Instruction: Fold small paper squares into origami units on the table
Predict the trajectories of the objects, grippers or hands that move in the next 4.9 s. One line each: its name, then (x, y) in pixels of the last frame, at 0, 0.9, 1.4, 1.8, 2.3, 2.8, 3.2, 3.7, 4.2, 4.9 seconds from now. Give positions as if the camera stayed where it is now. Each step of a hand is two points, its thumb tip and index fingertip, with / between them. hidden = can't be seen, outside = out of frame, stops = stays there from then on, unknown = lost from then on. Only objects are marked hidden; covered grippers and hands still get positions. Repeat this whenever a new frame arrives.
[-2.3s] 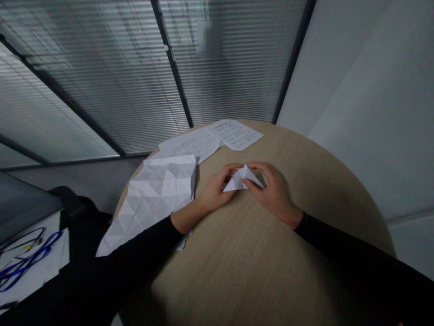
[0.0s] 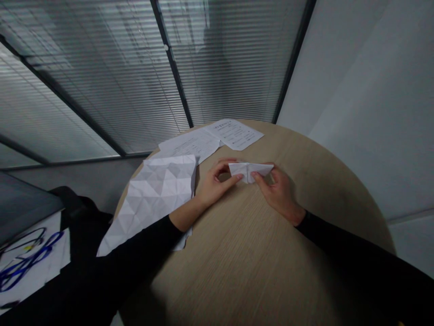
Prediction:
creased white origami paper: (249, 172) (242, 173) (239, 180) (244, 174) (246, 174) (245, 183) (244, 183) (250, 190) (249, 191) (243, 179)
left hand: (241, 176)/(239, 168) (242, 180)/(240, 175) (241, 179)/(237, 182) (231, 174)/(228, 172) (233, 180)/(231, 175) unknown
right hand: (253, 173)/(255, 171) (243, 184)/(248, 162) (252, 182)/(252, 181) (259, 185)/(253, 184) (259, 176)/(251, 174) (262, 185)/(250, 185) (245, 182)/(250, 168) (249, 183)/(249, 180) (254, 187)/(250, 176) (242, 185)/(241, 175)

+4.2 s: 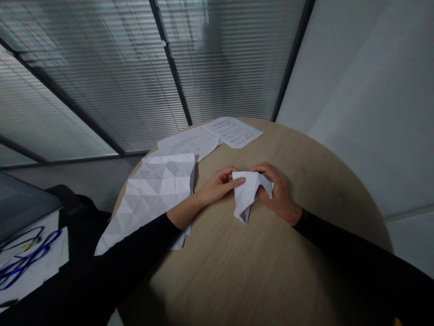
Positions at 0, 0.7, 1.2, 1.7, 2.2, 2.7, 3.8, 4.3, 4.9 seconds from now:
creased white origami paper: (249, 189) (243, 178) (245, 186) (246, 192) (247, 190) (247, 175) (178, 201) (163, 209) (165, 208)
left hand: (246, 179)/(240, 181) (239, 174)/(233, 171) (248, 183)/(243, 177) (243, 184)/(239, 178) (244, 189)/(239, 187) (232, 165)/(232, 168) (137, 243)/(135, 239) (168, 230)/(165, 203) (179, 244)/(175, 208)
right hand: (253, 186)/(250, 175) (242, 184)/(240, 174) (245, 183)/(251, 184) (240, 192)/(242, 171) (243, 194)/(243, 171) (261, 166)/(260, 153) (154, 156)/(168, 160) (153, 166)/(152, 160) (168, 181)/(166, 167)

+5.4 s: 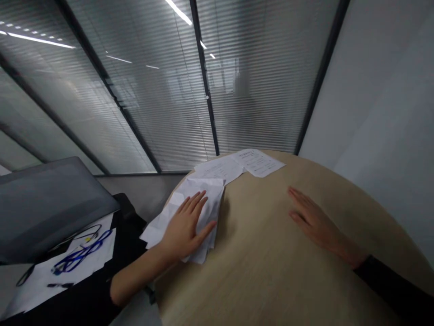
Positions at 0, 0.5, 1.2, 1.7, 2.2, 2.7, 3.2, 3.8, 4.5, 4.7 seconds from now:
creased white origami paper: (186, 216) (185, 213) (185, 213) (185, 213) (185, 213) (189, 216) (218, 207) (265, 230) (267, 220) (272, 219)
left hand: (215, 225)/(213, 200) (269, 233)/(261, 203) (272, 234)/(260, 203) (271, 234)/(260, 203) (228, 213)/(224, 192) (210, 212)/(209, 200) (249, 190)/(255, 185) (266, 225)/(265, 201) (261, 222)/(263, 210) (263, 246)/(269, 231)
right hand: (288, 213)/(285, 190) (282, 233)/(279, 204) (281, 228)/(278, 202) (280, 228)/(278, 202) (282, 228)/(279, 203) (281, 229)/(278, 204) (291, 211)/(290, 192) (277, 230)/(272, 202) (280, 214)/(274, 193) (285, 215)/(277, 197)

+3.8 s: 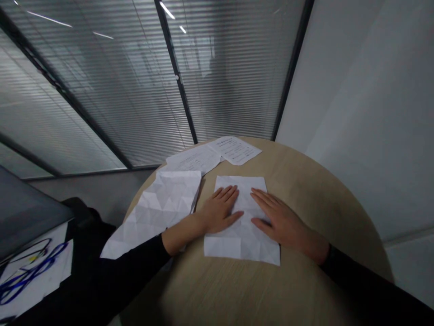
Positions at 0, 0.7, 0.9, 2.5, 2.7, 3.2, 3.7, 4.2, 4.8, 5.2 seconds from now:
creased white origami paper: (243, 220) (245, 210) (249, 208) (249, 191) (247, 196) (244, 193) (247, 192) (254, 204) (246, 210) (245, 207)
left hand: (244, 214)/(243, 190) (238, 212)/(240, 199) (241, 236)/(247, 219) (227, 190)/(222, 184) (230, 193)/(219, 179) (235, 207)/(238, 193) (233, 205)/(234, 194) (239, 213)/(242, 198) (238, 212)/(239, 200) (241, 212)/(232, 189)
right hand: (255, 217)/(249, 191) (258, 201)/(251, 181) (261, 201)/(254, 185) (276, 181)/(277, 176) (274, 186)/(278, 172) (252, 214)/(245, 195) (257, 199)/(253, 187) (260, 195)/(255, 189) (259, 195)/(263, 196) (256, 201)/(255, 186)

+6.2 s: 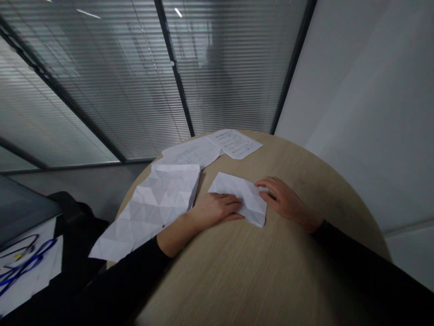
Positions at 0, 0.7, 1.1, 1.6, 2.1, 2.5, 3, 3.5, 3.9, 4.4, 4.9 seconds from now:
creased white origami paper: (239, 197) (247, 179) (256, 207) (248, 200) (244, 197) (243, 197) (243, 196) (247, 201) (248, 200) (247, 202) (247, 204)
left hand: (241, 218)/(241, 209) (233, 187)/(230, 186) (234, 190)/(229, 187) (224, 200)/(235, 187) (239, 210)/(245, 195) (233, 200)/(225, 179) (233, 201)/(231, 176) (243, 219)/(245, 201) (242, 213)/(243, 205) (234, 198)/(231, 192) (238, 203)/(233, 198)
right hand: (263, 195)/(254, 188) (265, 181)/(265, 186) (258, 189)/(261, 186) (263, 189)/(263, 175) (255, 199)/(246, 188) (251, 209)/(242, 188) (251, 209)/(243, 187) (257, 221)/(248, 195) (262, 211)/(254, 202) (263, 196)/(257, 188) (259, 202)/(253, 188)

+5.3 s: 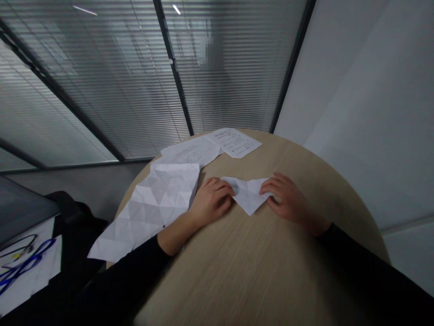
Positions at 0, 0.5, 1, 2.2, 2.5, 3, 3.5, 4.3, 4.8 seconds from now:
creased white origami paper: (249, 194) (249, 195) (252, 196) (249, 198) (248, 201) (251, 203) (251, 205) stops
left hand: (229, 199)/(234, 199) (230, 198)/(232, 193) (230, 198)/(232, 198) (228, 197)/(229, 178) (229, 199)/(227, 178) (232, 198)/(230, 196) (227, 200)/(231, 200) (228, 206)/(230, 203) (233, 205)/(236, 194)
right hand: (270, 198)/(259, 197) (262, 195)/(258, 190) (273, 195)/(267, 191) (264, 194)/(255, 179) (263, 197)/(253, 181) (261, 197)/(255, 183) (275, 202)/(266, 196) (268, 199)/(268, 203) (263, 200)/(256, 196)

